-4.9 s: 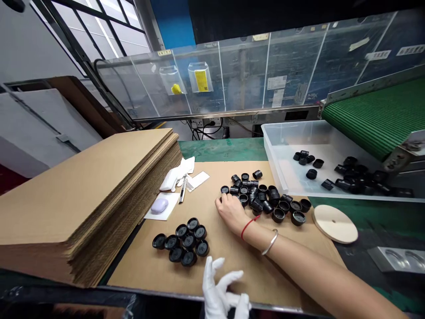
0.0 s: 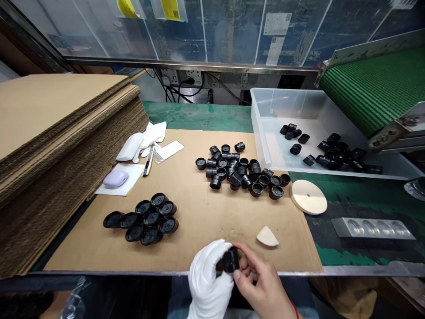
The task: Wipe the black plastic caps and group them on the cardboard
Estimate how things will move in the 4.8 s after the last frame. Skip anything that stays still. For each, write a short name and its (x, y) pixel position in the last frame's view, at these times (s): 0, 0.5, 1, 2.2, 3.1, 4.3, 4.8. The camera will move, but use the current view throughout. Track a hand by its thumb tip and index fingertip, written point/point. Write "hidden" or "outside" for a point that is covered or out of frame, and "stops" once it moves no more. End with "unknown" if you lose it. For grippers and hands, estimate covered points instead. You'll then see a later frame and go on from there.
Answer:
beige wedge-shaped sponge: (267, 237) (267, 237) (263, 236) (221, 271) (220, 259) (240, 247) (215, 271)
black plastic cap: (230, 260) (230, 261) (229, 260) (217, 270) (216, 266) (222, 263) (220, 262)
right hand: (236, 276)/(228, 247) (237, 275)/(229, 249) (265, 244)/(257, 229) (223, 274)/(220, 270) (226, 265)/(221, 260) (237, 251)/(231, 250) (221, 275)/(215, 272)

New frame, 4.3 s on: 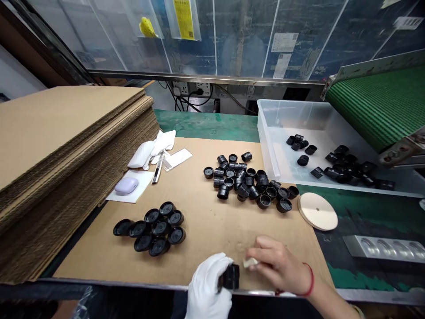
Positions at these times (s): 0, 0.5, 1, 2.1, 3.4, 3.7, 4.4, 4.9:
beige wedge-shaped sponge: (250, 262) (226, 287) (226, 302) (267, 257) (271, 245) stops
black plastic cap: (230, 277) (229, 276) (228, 275) (233, 270) (258, 312) (236, 273) (176, 243) (176, 243)
black plastic cap: (223, 192) (223, 192) (223, 192) (223, 192) (223, 192) (223, 192) (219, 217) (243, 278)
right hand: (246, 266)/(240, 265) (230, 291)/(223, 287) (236, 302)/(227, 299) (265, 264)/(258, 258) outside/(221, 284) (227, 304)/(216, 260) (221, 220)/(215, 216) (251, 293)/(244, 264)

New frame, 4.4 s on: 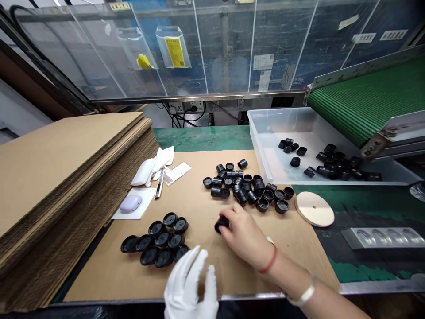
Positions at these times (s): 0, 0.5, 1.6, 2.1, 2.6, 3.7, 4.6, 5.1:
beige wedge-shaped sponge: (270, 240) (270, 240) (271, 265) (247, 290) (246, 292) (241, 294) (244, 292) (228, 304)
black plastic cap: (222, 224) (250, 282) (248, 281) (247, 276) (248, 274) (245, 275) (237, 282) (239, 279)
left hand: (207, 266)/(202, 253) (245, 286)/(245, 269) (237, 282)/(243, 267) (247, 285)/(240, 267) (250, 286)/(242, 269) (249, 287)/(239, 269) (235, 283)/(233, 270) unknown
right hand: (224, 227)/(218, 223) (258, 295)/(249, 268) (276, 267)/(267, 265) (250, 296)/(242, 294) (255, 300)/(243, 298) (247, 300)/(238, 300) (249, 296)/(239, 296) (243, 302)/(234, 304)

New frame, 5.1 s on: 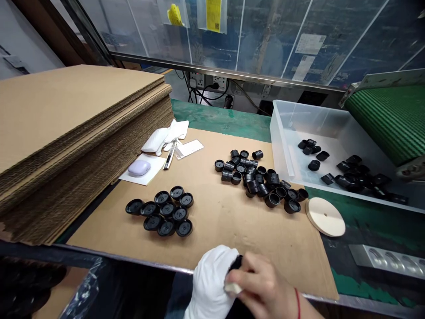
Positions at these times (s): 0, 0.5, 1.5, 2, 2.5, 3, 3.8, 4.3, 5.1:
beige wedge-shaped sponge: (232, 288) (236, 282) (277, 249) (286, 247) (286, 247) (276, 252) (277, 253) (253, 263) (238, 264)
black plastic cap: (238, 264) (239, 262) (264, 294) outside (248, 287) (242, 264) (240, 264) (239, 266) (232, 272)
right hand: (242, 288)/(232, 287) (244, 284)/(234, 278) (269, 262)/(266, 234) outside/(261, 276) (274, 275)/(257, 271) (277, 257)/(271, 239) (277, 258)/(270, 249) (247, 263)/(239, 262) (244, 271)/(236, 266)

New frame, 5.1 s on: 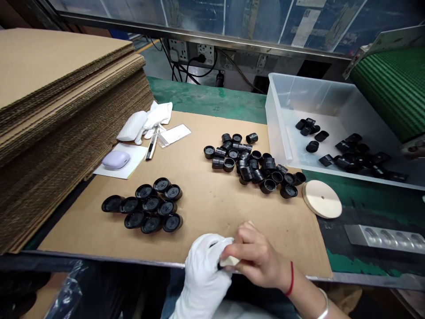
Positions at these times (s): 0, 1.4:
beige wedge-shaped sponge: (229, 261) (244, 261)
right hand: (237, 265)/(229, 260) (248, 262)/(241, 257)

